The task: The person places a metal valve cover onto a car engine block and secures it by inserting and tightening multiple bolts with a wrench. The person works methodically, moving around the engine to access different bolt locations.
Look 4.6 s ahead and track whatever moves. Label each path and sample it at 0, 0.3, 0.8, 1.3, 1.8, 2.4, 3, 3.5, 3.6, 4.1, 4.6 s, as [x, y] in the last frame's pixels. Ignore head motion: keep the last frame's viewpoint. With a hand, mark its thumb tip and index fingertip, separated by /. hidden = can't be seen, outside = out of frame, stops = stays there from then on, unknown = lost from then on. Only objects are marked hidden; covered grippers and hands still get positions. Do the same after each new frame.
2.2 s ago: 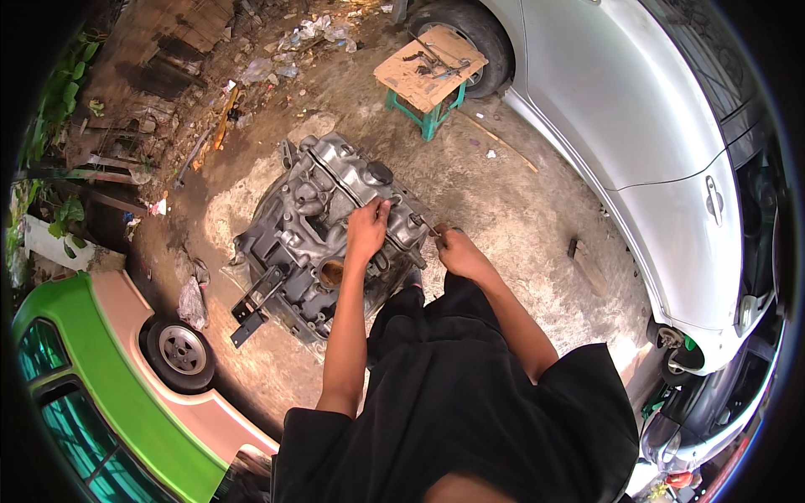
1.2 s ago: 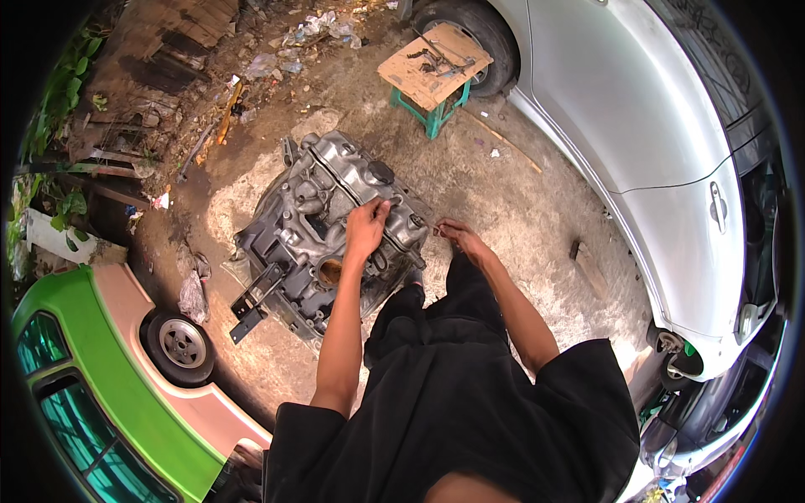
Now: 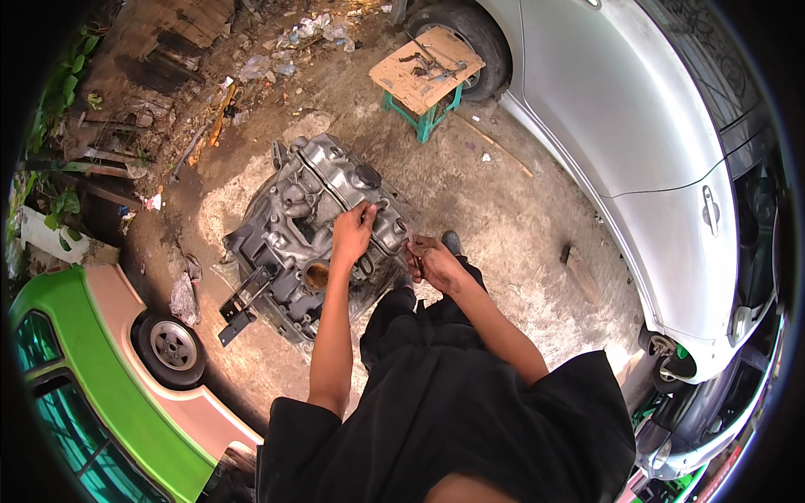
small metal wrench: [411, 243] [434, 222] [420, 228] [416, 220] [418, 223] [424, 232] [426, 233] [420, 226] stops
right hand: [407, 241]/[402, 247] [437, 225]/[429, 233] [422, 228]/[424, 229] [417, 221]/[420, 219] [417, 225]/[422, 225] [435, 248]/[430, 239] [432, 236]/[429, 235] [425, 228]/[423, 229] [424, 227]/[421, 226] stops

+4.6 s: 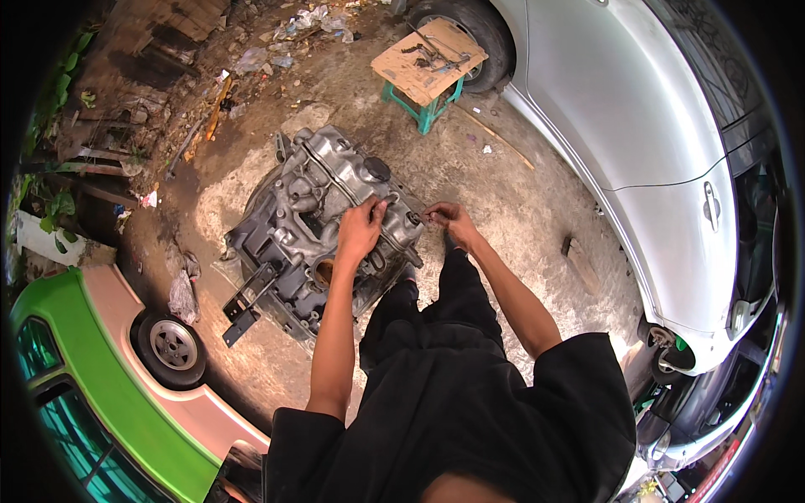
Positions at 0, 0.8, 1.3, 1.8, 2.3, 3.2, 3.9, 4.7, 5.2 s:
small metal wrench: [424, 215] [439, 218] [425, 215] [424, 216] [423, 229] [425, 221] [426, 219] [434, 219] [466, 204]
right hand: [428, 215]/[424, 214] [443, 225]/[435, 226] [430, 214]/[432, 218] [424, 213]/[426, 215] [428, 248]/[427, 232] [437, 221]/[433, 227] [438, 224]/[436, 224] [440, 225]/[441, 229] [452, 219]/[450, 224]

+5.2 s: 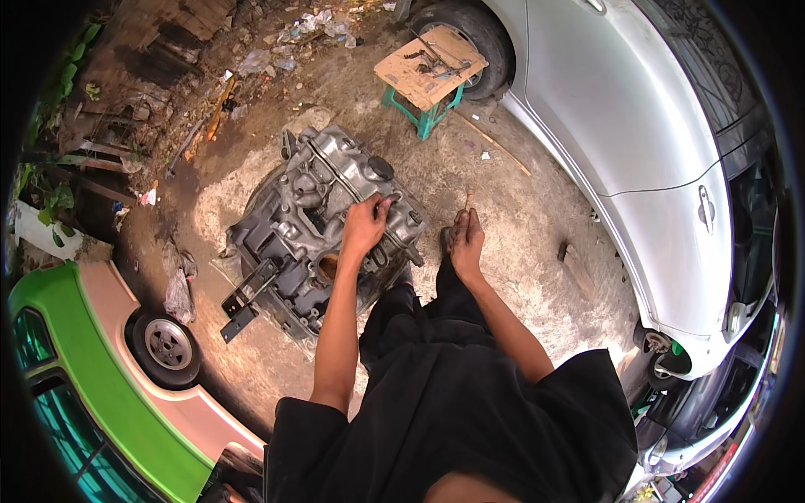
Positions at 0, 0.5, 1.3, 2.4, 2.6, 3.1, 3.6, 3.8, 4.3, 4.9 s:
small metal wrench: [467, 205] [425, 231] [429, 223] [461, 206] [438, 212] [468, 200] [427, 218] [447, 200] [429, 222] [430, 224]
right hand: [453, 220]/[450, 225] [429, 229]/[431, 228] [427, 228]/[429, 230] [443, 224]/[443, 223] [442, 222]/[440, 227] [452, 213]/[446, 224] [431, 227]/[431, 236] [452, 207]/[448, 225] [432, 214]/[431, 226] [432, 218]/[437, 234]

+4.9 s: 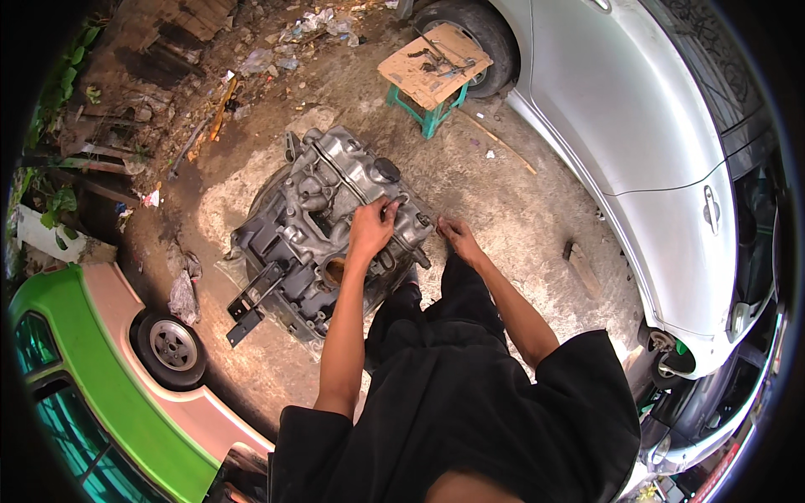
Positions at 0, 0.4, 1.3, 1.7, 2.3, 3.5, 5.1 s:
right hand: [439, 219]/[443, 235] [442, 227]/[441, 233] [445, 241]/[447, 235] [452, 224]/[454, 228] [440, 224]/[447, 226] [437, 223]/[444, 224] [441, 235]/[446, 239]

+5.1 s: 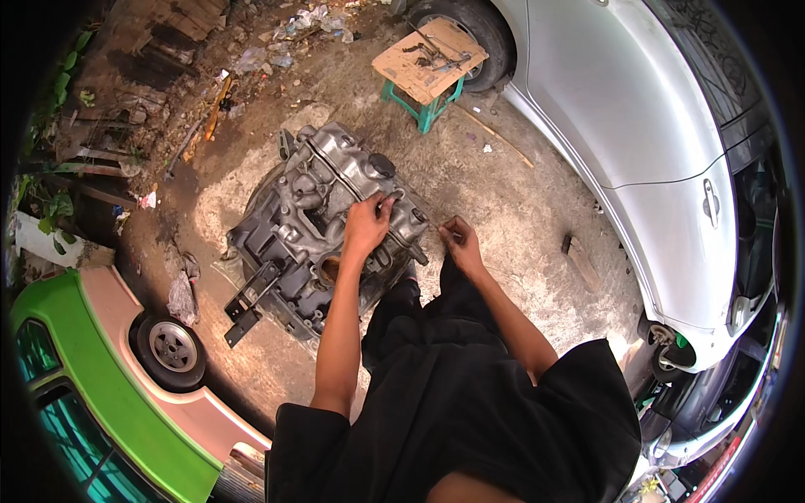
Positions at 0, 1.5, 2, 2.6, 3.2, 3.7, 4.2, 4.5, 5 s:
small metal wrench: [434, 226] [433, 219] [433, 220] [431, 225] [432, 228] [401, 177] [443, 222] [434, 224] [472, 235]
right hand: [438, 230]/[443, 234] [435, 224]/[439, 223] [437, 225]/[441, 225] [435, 232]/[438, 231] [441, 253]/[440, 236] [396, 181]/[403, 176] [453, 221]/[453, 226] [438, 227]/[447, 229] [463, 229]/[458, 217]

